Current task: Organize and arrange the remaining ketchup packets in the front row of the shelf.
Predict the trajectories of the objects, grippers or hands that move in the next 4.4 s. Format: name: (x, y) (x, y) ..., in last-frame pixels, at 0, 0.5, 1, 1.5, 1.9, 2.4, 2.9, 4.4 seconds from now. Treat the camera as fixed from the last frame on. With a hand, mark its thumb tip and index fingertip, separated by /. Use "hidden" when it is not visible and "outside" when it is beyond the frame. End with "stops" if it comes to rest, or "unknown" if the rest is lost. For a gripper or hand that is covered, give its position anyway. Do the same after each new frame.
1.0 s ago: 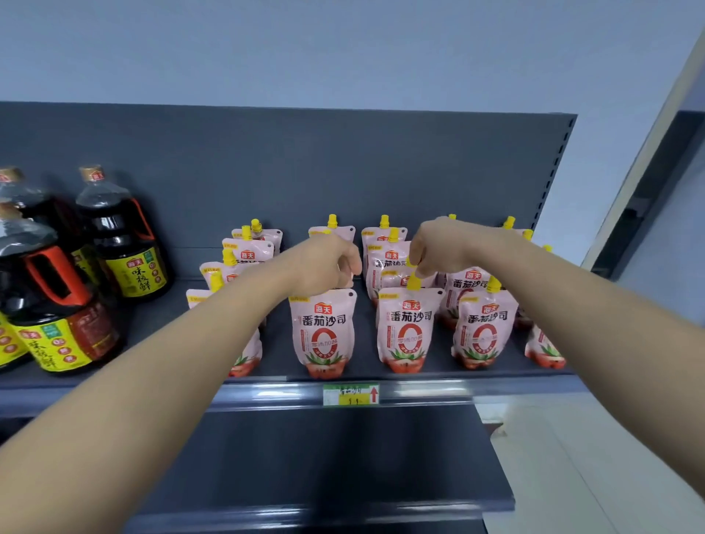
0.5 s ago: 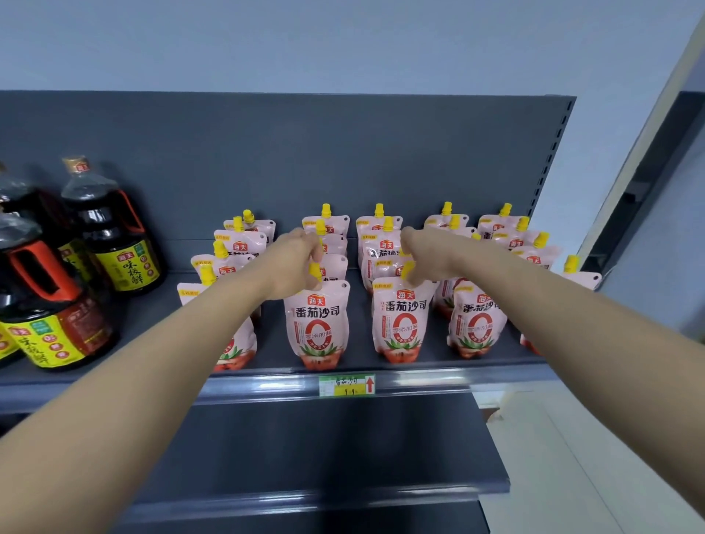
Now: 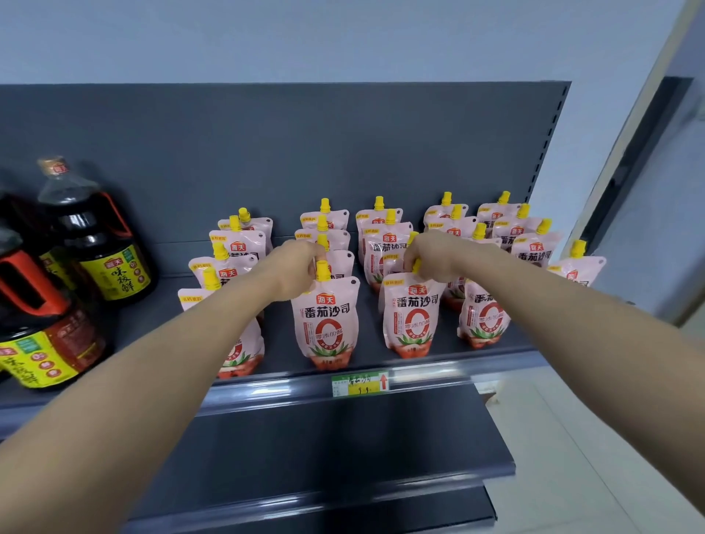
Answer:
left hand: (310, 278)/(319, 275) (326, 241)/(322, 239) (307, 253)/(313, 252) (303, 243)/(311, 243) (333, 246)/(314, 251) (314, 294)/(324, 288) (343, 219)/(349, 216) (304, 219)/(308, 219)
right hand: (423, 271)/(404, 270) (401, 263)/(401, 258) (405, 244)/(392, 225) (411, 249)/(402, 236) (401, 247)/(399, 237) (388, 232)/(383, 229) (430, 225)/(425, 222) (377, 208)/(375, 208)

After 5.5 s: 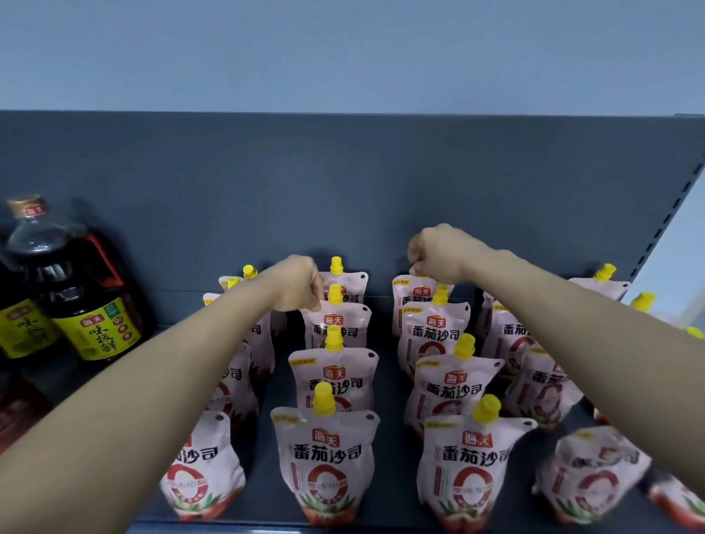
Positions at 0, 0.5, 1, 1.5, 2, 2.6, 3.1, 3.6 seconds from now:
pink ketchup pouch with yellow cap: (468, 467) (468, 467) (468, 467) (462, 465) (453, 459) (461, 468) stops
pink ketchup pouch with yellow cap: (680, 493) (680, 493) (680, 493) (680, 493) (680, 493) outside outside outside
left hand: (317, 305)/(319, 304) (331, 265)/(338, 264) (473, 322)/(480, 320) (533, 412)/(532, 391) (498, 437)/(497, 426) (655, 462)/(648, 425) (656, 457)/(654, 431) (645, 463)/(638, 430)
right hand: (413, 267)/(410, 260) (432, 268)/(427, 260) (578, 329)/(570, 321) (626, 458)/(590, 410) (634, 469)/(584, 419) outside outside outside

